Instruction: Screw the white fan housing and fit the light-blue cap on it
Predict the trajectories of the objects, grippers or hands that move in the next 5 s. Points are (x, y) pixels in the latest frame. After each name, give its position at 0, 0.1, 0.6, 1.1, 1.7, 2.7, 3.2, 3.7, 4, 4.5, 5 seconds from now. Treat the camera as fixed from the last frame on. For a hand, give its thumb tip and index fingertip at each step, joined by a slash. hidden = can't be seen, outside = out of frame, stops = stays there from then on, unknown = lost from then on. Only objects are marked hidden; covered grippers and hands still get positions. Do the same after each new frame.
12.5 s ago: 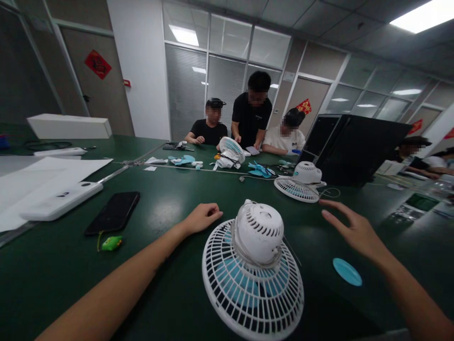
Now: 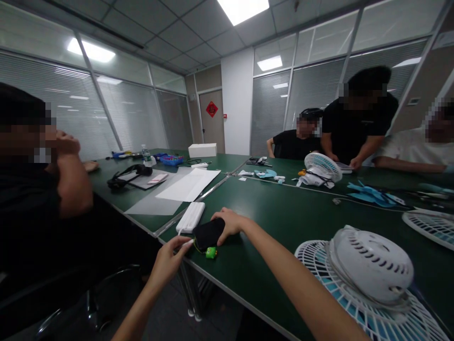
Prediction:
white desk fan with blue blades: (365, 282) (365, 282) (365, 282) (365, 282) (365, 282) (365, 282) (365, 282) (365, 282) (365, 282) (373, 288) (372, 285)
light-blue round cap: hidden hidden hidden hidden hidden outside outside outside outside (420, 285) (412, 282)
purple-handled screwdriver: hidden hidden hidden hidden hidden (451, 289) outside outside outside (453, 284) outside
black phone with green charm: (209, 233) (208, 232) (205, 233) (212, 224) (220, 220) stops
short white charging cable: (181, 234) (181, 234) (179, 235) (187, 242) stops
left hand: (192, 241)/(193, 242) (190, 241)/(191, 242) (187, 239)/(188, 242) (194, 243)/(188, 224) (210, 241)/(209, 232) (324, 237)/(328, 241) (325, 239)/(328, 245) (324, 240)/(331, 247) (325, 239)/(331, 245) (358, 256)/(353, 225) (381, 276)/(374, 237)
right hand: (218, 249)/(210, 222) (217, 250)/(208, 221) (214, 252)/(206, 223) (217, 222)/(214, 210) (346, 236)/(328, 212) (403, 274)/(419, 286) outside outside (447, 287)/(452, 295) (413, 286)/(409, 281) outside

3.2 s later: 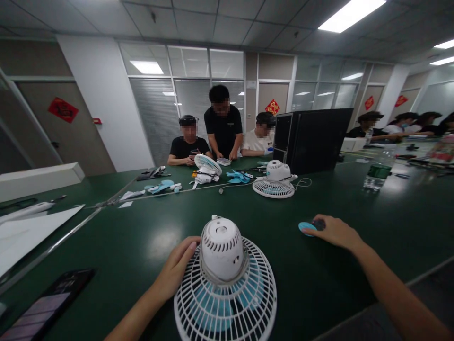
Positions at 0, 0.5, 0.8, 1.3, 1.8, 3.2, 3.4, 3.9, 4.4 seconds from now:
white desk fan with blue blades: (224, 275) (224, 275) (224, 275) (224, 272) (221, 273) (212, 273) (211, 270) (210, 269) (213, 266)
light-blue round cap: (308, 228) (278, 226) (269, 225) (257, 234) stops
purple-handled screwdriver: (319, 224) (291, 225) (278, 221) (265, 227) (317, 213) (236, 214) (246, 230) (245, 229) (242, 229)
left hand: (198, 242)/(207, 242) (198, 242)/(208, 243) (198, 241)/(208, 242) (211, 249)/(211, 216) (224, 259)/(222, 221) (200, 219)/(207, 214) (206, 223)/(213, 218) (217, 223)/(217, 224) (212, 223)/(213, 225)
right hand: (303, 224)/(313, 222) (279, 229)/(276, 221) (268, 224)/(271, 226) (257, 235)/(256, 232) (306, 208)/(312, 208) (218, 211)/(218, 219) (232, 222)/(227, 221) stops

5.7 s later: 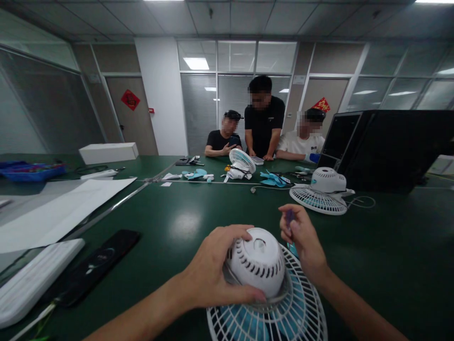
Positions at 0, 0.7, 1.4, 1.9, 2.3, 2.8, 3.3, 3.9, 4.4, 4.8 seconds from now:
purple-handled screwdriver: (290, 224) (253, 197) (254, 203) (251, 206) (252, 206) (246, 208) (251, 209) stops
left hand: (263, 305)/(251, 238) (263, 309)/(247, 238) (265, 318)/(247, 237) stops
right hand: (288, 217)/(278, 210) (252, 184)/(250, 177) (252, 187)/(246, 179) (249, 197)/(242, 187) (242, 200)/(244, 168) (250, 198)/(234, 172) (240, 208)/(238, 173) (254, 198)/(238, 174) (255, 198)/(239, 173) (257, 197)/(239, 177)

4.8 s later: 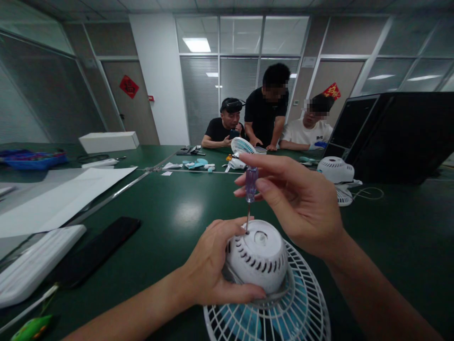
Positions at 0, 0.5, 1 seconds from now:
right hand: (258, 182)/(237, 158) (246, 188)/(245, 165) (256, 182)/(243, 159)

